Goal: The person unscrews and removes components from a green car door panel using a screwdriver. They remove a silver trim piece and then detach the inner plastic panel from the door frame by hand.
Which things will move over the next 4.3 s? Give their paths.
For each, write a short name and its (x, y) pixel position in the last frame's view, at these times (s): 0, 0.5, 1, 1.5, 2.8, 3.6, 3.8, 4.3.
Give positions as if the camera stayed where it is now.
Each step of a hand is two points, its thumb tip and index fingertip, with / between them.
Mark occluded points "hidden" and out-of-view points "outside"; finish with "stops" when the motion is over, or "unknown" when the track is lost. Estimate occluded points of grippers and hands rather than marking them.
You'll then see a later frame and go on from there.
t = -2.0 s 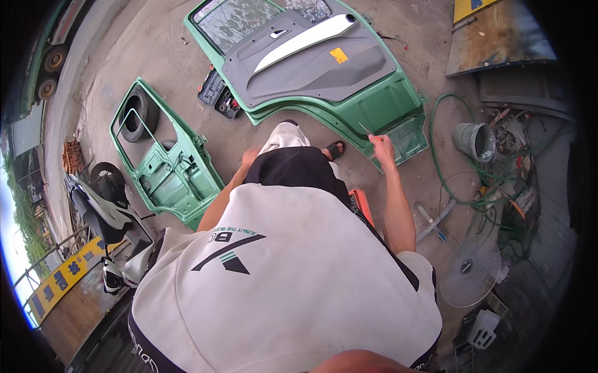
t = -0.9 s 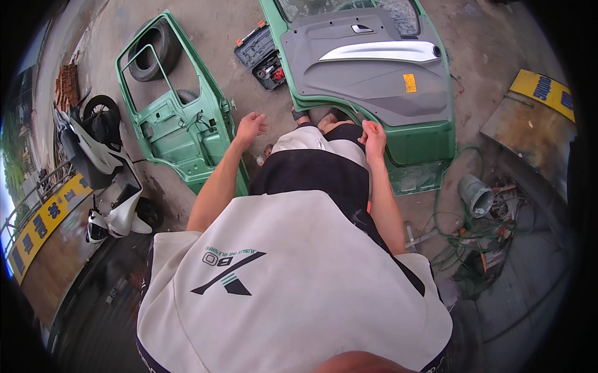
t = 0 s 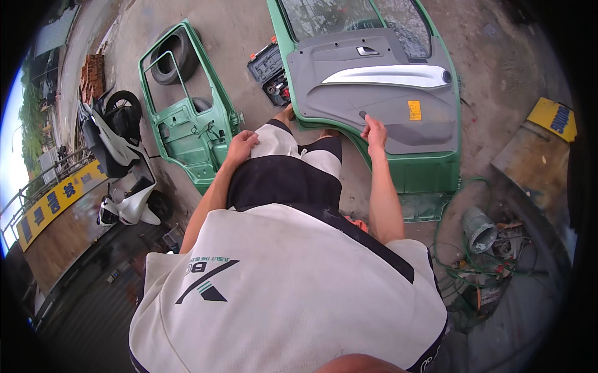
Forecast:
orange and gray handled screwdriver: (363, 115) (361, 128) (337, 91) (304, 64) (313, 60) stops
left hand: (257, 135)/(258, 137) (262, 128)/(261, 129) (280, 101)/(280, 105) (303, 63)/(309, 66) (311, 59)/(315, 63) (309, 56)/(315, 58) (309, 57)/(314, 57) (315, 58)/(317, 56)
right hand: (367, 114)/(366, 119) (362, 127)/(361, 133) (342, 96)/(340, 101) (302, 67)/(306, 70) (303, 57)/(310, 61) (311, 50)/(307, 54) (310, 53)/(308, 55) (308, 57)/(313, 54)

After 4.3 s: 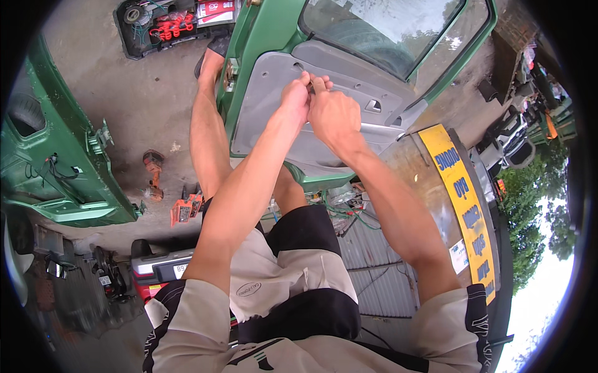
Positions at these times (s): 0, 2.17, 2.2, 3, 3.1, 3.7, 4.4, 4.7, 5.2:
orange and gray handled screwdriver: (311, 89) (323, 86) (321, 84) (325, 96) (329, 105) (326, 95) (328, 89) (303, 96) (303, 97)
left hand: (305, 71)/(316, 77) (312, 68)/(322, 70) (309, 67)/(319, 69) (322, 72)/(335, 76) (322, 74)/(334, 76) (318, 73)/(329, 72) (316, 74)/(323, 72) (298, 71)/(310, 75) (292, 65)/(300, 71)
right hand: (313, 94)/(319, 86) (317, 98)/(327, 89) (317, 98)/(328, 89) (319, 99)/(337, 90) (312, 110)/(328, 99) (320, 107)/(333, 96) (328, 103)/(340, 96) (300, 118)/(307, 113) (295, 119)/(317, 100)

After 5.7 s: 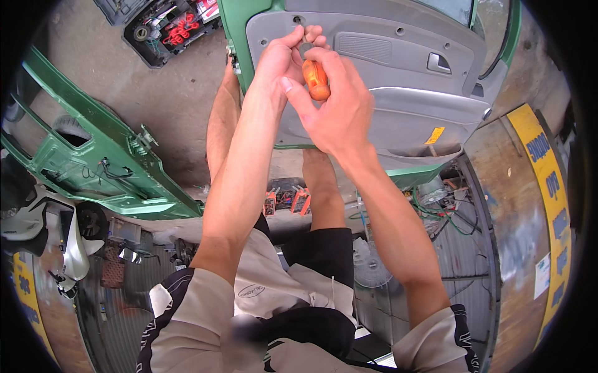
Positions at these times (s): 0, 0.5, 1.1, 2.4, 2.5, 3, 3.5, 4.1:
orange and gray handled screwdriver: (311, 65) (310, 56) (336, 69) (421, 51) (433, 49) (440, 58) (446, 68) (442, 80)
left hand: (298, 27)/(313, 32) (298, 25)/(304, 35) (305, 33)/(312, 34) (353, 64)/(349, 68) (354, 66)/(349, 69) (362, 83)/(355, 85) (356, 70)/(347, 77) (363, 87)/(355, 93)
right hand: (295, 81)/(310, 62) (316, 84)/(304, 74) (331, 101)/(332, 86) (418, 46)/(423, 44) (423, 35)/(425, 38) (442, 50)/(432, 61) (427, 56)/(439, 67) (443, 58)/(429, 65)

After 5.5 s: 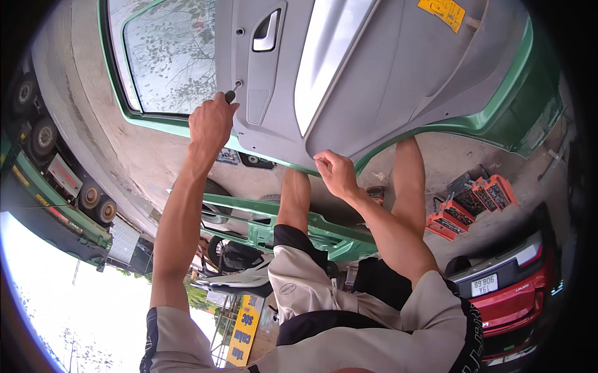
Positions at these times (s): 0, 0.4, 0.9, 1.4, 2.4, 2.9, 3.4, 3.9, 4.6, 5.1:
orange and gray handled screwdriver: (230, 96) (225, 94) (223, 97) (215, 95) (212, 99) (224, 99) (221, 100) (225, 98) (222, 95) (231, 96)
left hand: (235, 104)/(221, 107) (229, 96)/(216, 106) (219, 90)/(221, 109) (218, 100)/(208, 97) (215, 95)/(202, 109) (225, 107)/(215, 108) (219, 95)/(224, 110) (228, 111)/(220, 108) (219, 102)/(212, 95) (215, 90)/(234, 88)
right hand: (316, 162)/(317, 157) (310, 143)/(314, 138) (301, 140)/(306, 139) (305, 147)/(310, 147) (303, 138)/(307, 138) (310, 132)/(317, 137) (312, 125)/(317, 130) (315, 122)/(320, 127) (318, 125)/(324, 129) (290, 117)/(292, 99)

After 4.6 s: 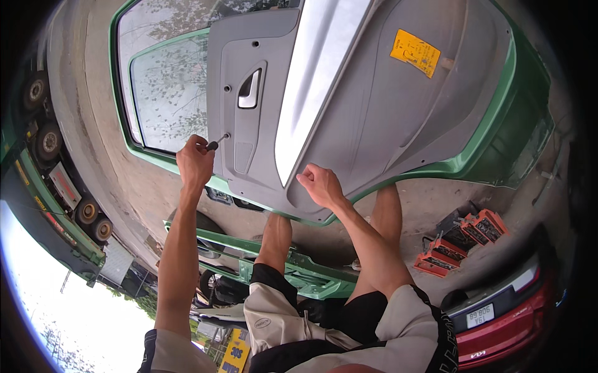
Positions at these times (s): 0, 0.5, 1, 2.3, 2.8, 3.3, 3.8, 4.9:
orange and gray handled screwdriver: (213, 145) (220, 149) (222, 152) (213, 149) (213, 148) (232, 131) stops
left hand: (211, 152)/(204, 145) (206, 142)/(223, 140) (274, 188)/(282, 184) (284, 171)/(293, 177) (277, 170)/(287, 176) (263, 162)/(275, 167) (257, 165)/(269, 171) (255, 171)/(266, 177)
right hand: (299, 177)/(306, 180) (271, 172)/(273, 155) (224, 157)/(219, 149) (217, 152)/(212, 144) (212, 153)/(217, 144) (233, 138)/(233, 123) (235, 138)/(237, 127) (241, 138)/(244, 128)

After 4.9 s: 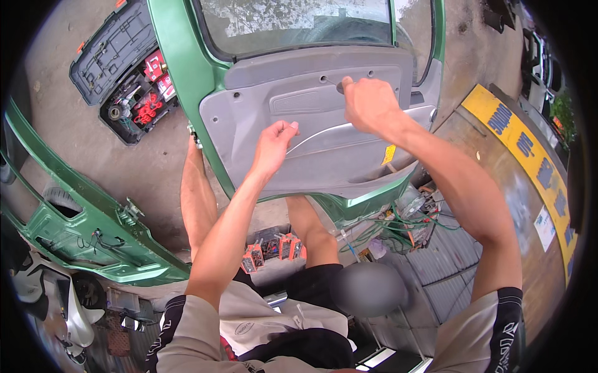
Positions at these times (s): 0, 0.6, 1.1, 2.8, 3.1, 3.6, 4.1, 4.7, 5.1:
orange and gray handled screwdriver: (340, 88) (333, 84) hidden (353, 97) (340, 114) (337, 107) (332, 109) (337, 102) (355, 102)
left hand: (295, 124)/(296, 138) (300, 121)/(301, 135) (301, 125)/(300, 139) (314, 152)/(308, 165) (315, 153)/(312, 161) (305, 157)/(303, 160) (311, 157)/(305, 160) (314, 152)/(309, 159) (316, 155)/(311, 165)
right hand: (346, 105)/(351, 102) (345, 102)/(342, 81) (337, 113)/(333, 101) (350, 100)/(359, 93) (337, 111)/(340, 107) (332, 105)/(343, 96) (333, 109)/(334, 106) (336, 106)/(339, 97) (351, 103)/(360, 95)

